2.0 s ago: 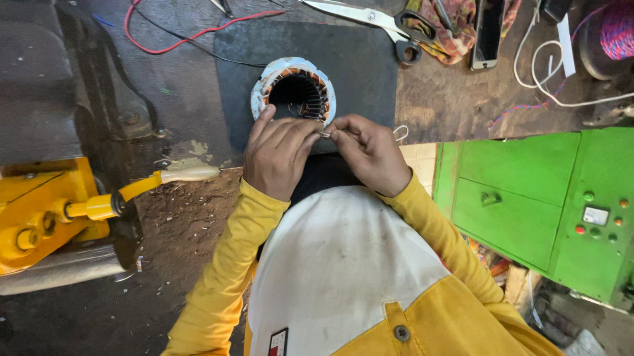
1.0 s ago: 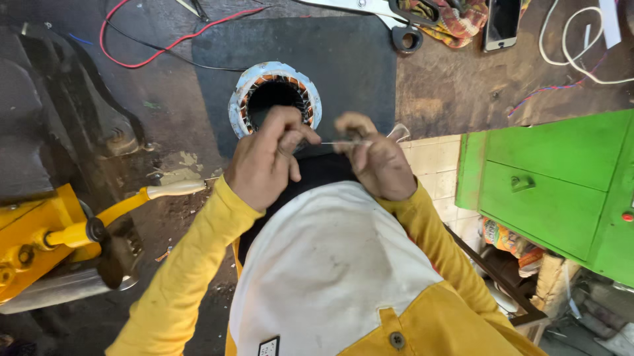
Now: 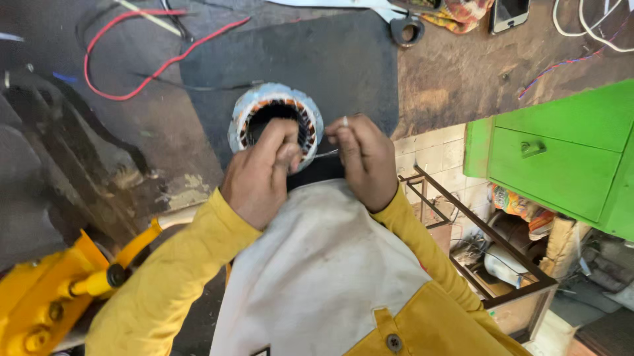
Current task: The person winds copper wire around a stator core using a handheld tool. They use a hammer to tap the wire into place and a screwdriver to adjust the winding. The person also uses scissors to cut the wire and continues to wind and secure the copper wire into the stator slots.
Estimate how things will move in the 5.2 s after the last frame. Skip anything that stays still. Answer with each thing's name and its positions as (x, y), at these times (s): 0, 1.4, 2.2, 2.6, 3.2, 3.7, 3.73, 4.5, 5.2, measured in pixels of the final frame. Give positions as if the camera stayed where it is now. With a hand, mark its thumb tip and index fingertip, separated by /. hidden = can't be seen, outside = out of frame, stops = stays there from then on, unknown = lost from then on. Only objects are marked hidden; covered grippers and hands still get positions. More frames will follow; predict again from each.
piece of white binding string: (325, 154) (316, 149) (317, 138) (321, 139) (337, 141) (304, 163) (302, 163) (314, 148) (387, 158)
left hand: (289, 143)/(295, 138) (293, 139)/(294, 133) (300, 147)/(300, 135) (296, 143)/(296, 134) (305, 137)/(300, 129) (273, 125)/(271, 109) (272, 125)/(271, 109) (280, 138)/(283, 142) (313, 160)/(309, 151)
right hand: (342, 129)/(334, 134) (307, 158)/(305, 150) (317, 145)/(320, 137) (314, 148)/(308, 145) (321, 148)/(317, 140) (312, 170)/(291, 141) (311, 170)/(290, 139) (320, 154)/(311, 135) (597, 121)/(529, 124)

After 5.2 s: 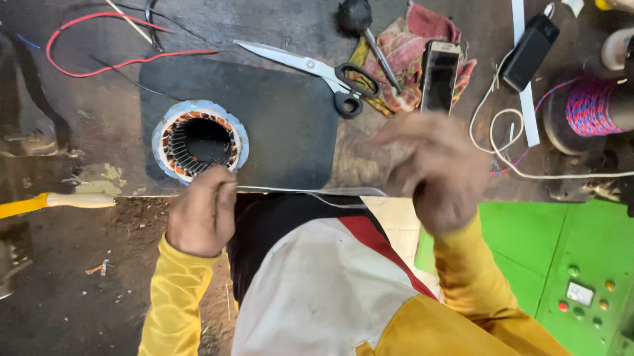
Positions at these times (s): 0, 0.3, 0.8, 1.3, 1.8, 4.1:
large black-handled scissors: (325, 73) (320, 68) (352, 95) (313, 209) (253, 195) (348, 92)
black mallet with metal handle: (365, 32) (365, 32) (365, 32) (365, 32) (365, 32) (372, 11)
piece of white binding string: (302, 191) (248, 176) (246, 181) (241, 188) (233, 190) (221, 55)
left hand: (232, 183)/(227, 173) (207, 162)/(202, 157) (231, 163)/(223, 161) (230, 182)/(221, 179) (232, 190)/(223, 188) (191, 19)/outside
right hand: (416, 161)/(389, 165) (351, 92)/(339, 59) (368, 121)/(352, 84) (375, 235)/(320, 233) (308, 216)/(253, 218) (391, 57)/(395, 30)

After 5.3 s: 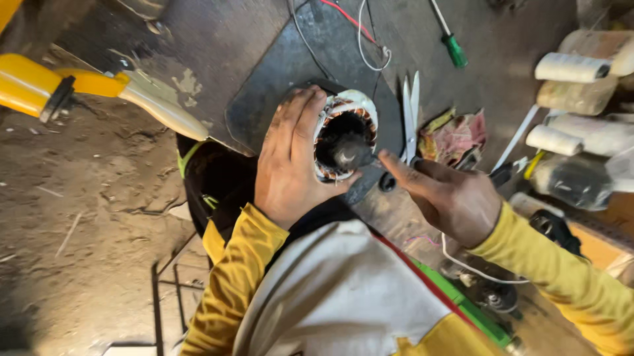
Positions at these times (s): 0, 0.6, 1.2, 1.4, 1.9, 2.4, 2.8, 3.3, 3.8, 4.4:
copper-wound stator core: (343, 138) (345, 141) (353, 138) (358, 139) (363, 139) (365, 145) (365, 145) (369, 152) (354, 146) (379, 132)
black mallet with metal handle: (361, 155) (369, 164) (414, 149) (429, 146) (378, 155) (374, 170) (427, 160) (389, 164) (455, 71) (422, 101)
left hand: (355, 176)/(318, 96) (353, 179)/(319, 94) (356, 194)/(342, 87) (358, 191)/(348, 92) (359, 190)/(349, 93) (360, 192)/(353, 97) (360, 196)/(357, 101) (365, 206)/(360, 105) (355, 66)/(378, 87) (373, 184)/(367, 80)
right hand: (432, 195)/(403, 168) (438, 196)/(406, 160) (422, 205)/(412, 172) (435, 209)/(430, 166) (407, 210)/(403, 173) (396, 215)/(393, 179) (413, 212)/(416, 179) (416, 210)/(409, 177) (424, 110)/(403, 105) (435, 144)/(427, 138)

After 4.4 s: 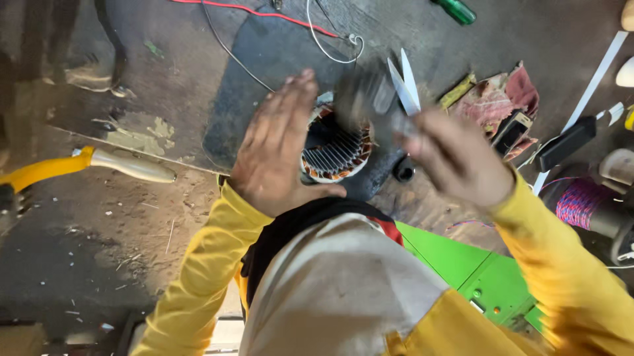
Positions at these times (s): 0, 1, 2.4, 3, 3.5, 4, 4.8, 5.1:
copper-wound stator core: (334, 138) (339, 132) (333, 141) (337, 142) (340, 142) (339, 144) (337, 150) (331, 152)
black mallet with metal handle: (371, 99) (387, 142) (401, 115) (454, 127) (355, 158) (373, 157) (368, 164) (369, 161)
left hand: (344, 193)/(303, 86) (346, 186)/(329, 85) (316, 188)/(317, 83) (333, 199)/(322, 96) (337, 198)/(319, 95) (338, 196)/(319, 94) (334, 201)/(319, 99) (333, 200)/(318, 97)
right hand: (402, 143)/(396, 134) (412, 186)/(423, 181) (403, 152)/(387, 125) (444, 200)/(435, 189) (408, 210)/(382, 171) (395, 208)/(385, 178) (432, 194)/(387, 160) (431, 196)/(388, 163)

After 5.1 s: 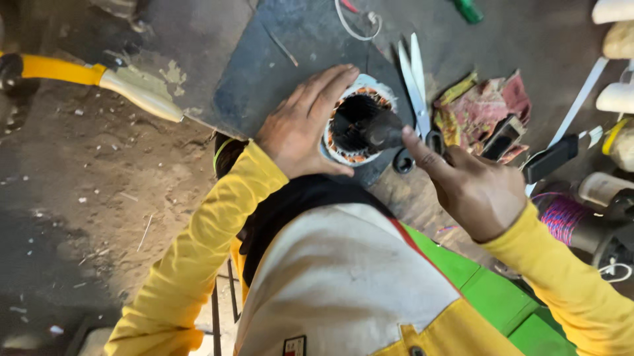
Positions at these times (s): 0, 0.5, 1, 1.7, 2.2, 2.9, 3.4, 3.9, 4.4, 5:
copper-wound stator core: (358, 121) (363, 122) (362, 122) (348, 108) (350, 122) (349, 115) (352, 113) (355, 114) (343, 113) (350, 118)
black mallet with metal handle: (390, 133) (383, 144) (445, 93) outside (368, 144) (368, 134) (378, 140) (443, 73) (453, 9) (366, 138)
left hand: (350, 174)/(352, 65) (352, 177)/(355, 68) (345, 113)/(359, 60) (353, 169)/(305, 69) (351, 156)/(316, 77) (350, 156)/(316, 78) (350, 158)/(317, 77) (316, 158)/(356, 40) (343, 158)/(314, 62) (349, 159)/(314, 72)
right hand: (446, 170)/(411, 133) (403, 188)/(400, 152) (428, 130)/(431, 103) (489, 61)/(510, 7) (404, 188)/(394, 164) (395, 179)/(389, 141) (407, 180)/(397, 138) (421, 116)/(427, 86) (471, 89)/(471, 65) (409, 192)/(390, 152)

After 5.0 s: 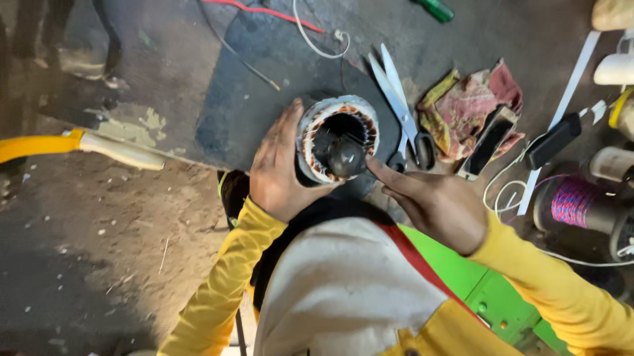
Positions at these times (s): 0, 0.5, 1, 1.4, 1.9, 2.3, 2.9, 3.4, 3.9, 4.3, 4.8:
copper-wound stator core: (337, 139) (336, 142) (337, 133) (336, 131) (338, 127) (341, 129) (360, 129) (364, 136) (352, 196) (334, 178) (345, 158)
black mallet with metal handle: (351, 160) (414, 96) (463, 20) (388, 132) (368, 141) (352, 147) (439, 104) (438, 116) stops
left hand: (342, 176)/(294, 105) (326, 189)/(310, 87) (343, 170)/(283, 104) (343, 170)/(306, 95) (350, 164)/(292, 107) (348, 166)/(297, 108) (338, 181)/(343, 71) (342, 184)/(351, 78) (344, 171)/(350, 165) (298, 147)/(328, 168) (267, 138)/(272, 131)
right hand: (402, 203)/(377, 168) (408, 140)/(409, 108) (467, 66)/(482, 26) (403, 186)/(396, 149) (372, 195)/(366, 161) (357, 199)/(353, 163) (432, 137)/(447, 120) (433, 108)/(382, 85) (397, 163)/(366, 138) (381, 174)/(366, 145) (480, 158)/(430, 127)

